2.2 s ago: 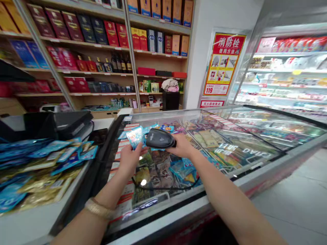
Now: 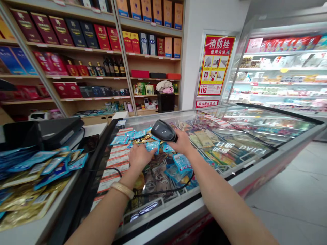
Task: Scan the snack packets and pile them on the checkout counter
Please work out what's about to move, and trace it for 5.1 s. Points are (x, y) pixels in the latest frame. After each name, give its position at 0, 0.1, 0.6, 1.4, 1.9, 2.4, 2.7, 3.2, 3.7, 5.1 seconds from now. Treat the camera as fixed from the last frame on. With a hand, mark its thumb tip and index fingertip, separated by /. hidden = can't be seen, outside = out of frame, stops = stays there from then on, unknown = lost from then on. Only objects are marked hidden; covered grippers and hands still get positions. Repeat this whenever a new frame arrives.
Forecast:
black barcode scanner: (163, 131) (163, 132) (161, 134) (153, 144) (154, 143) (158, 140) (161, 136) (163, 134) (161, 136) (154, 147)
blue snack packet: (153, 146) (152, 147) (137, 144) (126, 143) (124, 143) (99, 151) (79, 158) stops
blue snack packet: (137, 148) (137, 148) (137, 148) (137, 148) (137, 148) (137, 148) (137, 148) (140, 147) (138, 151) (123, 149)
left hand: (156, 148)/(145, 149) (155, 149)/(145, 150) (143, 151)/(134, 152) (137, 149)/(133, 147) (134, 149)/(129, 147) unknown
right hand: (166, 141)/(166, 136) (166, 142)/(166, 137) (165, 144)/(163, 139) (159, 154)/(157, 149) (160, 154)/(157, 149) (162, 150)/(159, 144) (165, 146)/(163, 141) (167, 144)/(166, 138) (165, 146)/(163, 138) (161, 155)/(158, 151)

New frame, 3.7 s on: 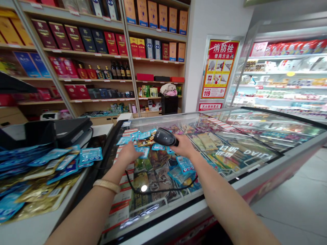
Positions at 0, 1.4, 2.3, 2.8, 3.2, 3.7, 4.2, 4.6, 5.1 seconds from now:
black barcode scanner: (165, 137) (158, 148) (161, 144) (161, 143) (159, 144) stops
blue snack packet: (143, 152) (130, 149) (86, 159) stops
blue snack packet: (125, 140) (125, 140) (125, 140) (129, 139) (132, 140) (136, 152) (133, 148) (129, 144) (129, 144)
left hand: (142, 153)/(134, 146) (129, 149)/(126, 145) (82, 146)/(84, 146) (124, 140)/(126, 134) (128, 147)/(132, 142) (140, 158)/(132, 149) unknown
right hand: (169, 147)/(167, 139) (165, 156)/(162, 152) (167, 152)/(164, 149) (167, 152)/(164, 147) (164, 153)/(163, 148) stops

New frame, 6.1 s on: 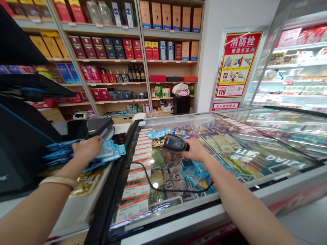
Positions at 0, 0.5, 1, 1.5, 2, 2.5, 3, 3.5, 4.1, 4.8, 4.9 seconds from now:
black barcode scanner: (175, 143) (177, 141) (178, 137) (176, 139) (172, 144) (172, 144) (172, 143) (178, 139) (185, 133) stops
blue snack packet: (157, 135) (157, 135) (160, 133) (155, 133) (147, 140) (148, 142) (148, 141) (117, 135) (108, 149) (101, 146) (101, 146)
left hand: (101, 139)/(100, 141) (110, 134)/(106, 133) (159, 133)/(155, 127) (155, 140)/(154, 129) (144, 146)/(150, 134) (143, 148)/(149, 136) (144, 148)/(150, 136) (122, 141)/(117, 130) (114, 138)/(107, 133) (157, 148)/(157, 145) (155, 150)/(157, 148)
right hand: (179, 152)/(177, 147) (182, 149)/(179, 145) (183, 147)/(181, 141) (181, 148)/(179, 142) (177, 153)/(178, 148) (176, 154)/(176, 148) (177, 152)/(176, 147) (182, 148)/(179, 142) (187, 141)/(187, 136) stops

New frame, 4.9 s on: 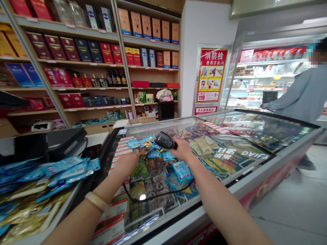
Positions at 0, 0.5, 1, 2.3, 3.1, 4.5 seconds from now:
black barcode scanner: (166, 141) (160, 144) (158, 146) (163, 145) (167, 139) (167, 139)
gold snack packet: (144, 152) (137, 149) (139, 151) (61, 161) (63, 165) (61, 165)
blue snack packet: (155, 154) (155, 154) (155, 154) (155, 154) (155, 154) (145, 149)
left hand: (136, 161)/(138, 159) (137, 158)/(138, 161) (137, 160)/(138, 165) (49, 160)/(47, 153) (55, 159)/(38, 155) (137, 150)/(139, 150)
right hand: (169, 149)/(168, 143) (164, 153)/(161, 147) (162, 156)/(160, 150) (167, 153)/(166, 150) (168, 148)/(169, 142) (169, 147)/(170, 143)

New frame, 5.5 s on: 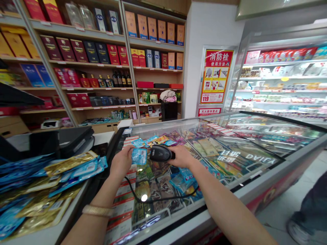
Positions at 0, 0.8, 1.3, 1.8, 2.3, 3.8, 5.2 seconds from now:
black barcode scanner: (161, 153) (167, 147) (171, 142) (172, 140) (168, 144) (171, 144) (177, 136)
blue snack packet: (139, 156) (81, 141) (87, 165) (85, 168) (85, 168) hidden hidden
blue snack packet: (162, 148) (162, 148) (162, 148) (160, 152) (140, 148) (74, 153) hidden
blue snack packet: (186, 175) (186, 175) (186, 175) (186, 175) (186, 175) (186, 175) (170, 163)
left hand: (131, 150)/(134, 149) (74, 143)/(76, 146) (88, 151)/(86, 148) (156, 160)/(156, 149) (139, 155)/(138, 149) (75, 153)/(79, 149) (170, 167)/(164, 157)
right hand: (167, 161)/(164, 156) (172, 155)/(169, 151) (174, 150)/(172, 145) (174, 148)/(173, 143) (172, 153)/(170, 149) (176, 151)/(173, 146) (179, 145)/(180, 140)

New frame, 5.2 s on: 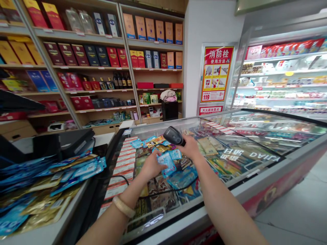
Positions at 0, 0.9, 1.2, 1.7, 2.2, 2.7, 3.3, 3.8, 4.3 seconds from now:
black barcode scanner: (174, 136) (153, 154) (154, 154) (168, 142) (174, 138) (180, 131) (179, 131) (167, 142) (159, 152)
blue snack packet: (167, 163) (132, 149) (132, 148) (94, 145) (65, 163) stops
blue snack packet: (175, 155) (175, 155) (175, 155) (175, 155) (175, 155) (175, 155) (174, 156) (142, 152) (139, 155)
left hand: (167, 167)/(161, 157) (133, 153)/(128, 153) (133, 153)/(127, 153) (93, 147)/(87, 145) (58, 163)/(55, 167) (147, 149)/(146, 143) (173, 164)/(170, 151) (139, 160)/(140, 147) (134, 161)/(137, 149)
right hand: (176, 145)/(177, 140) (158, 164)/(155, 157) (159, 164)/(155, 157) (170, 151)/(168, 145) (173, 147)/(174, 143) (181, 140)/(182, 137) (179, 140)/(181, 136) (172, 150)/(170, 145) (163, 159)/(163, 154)

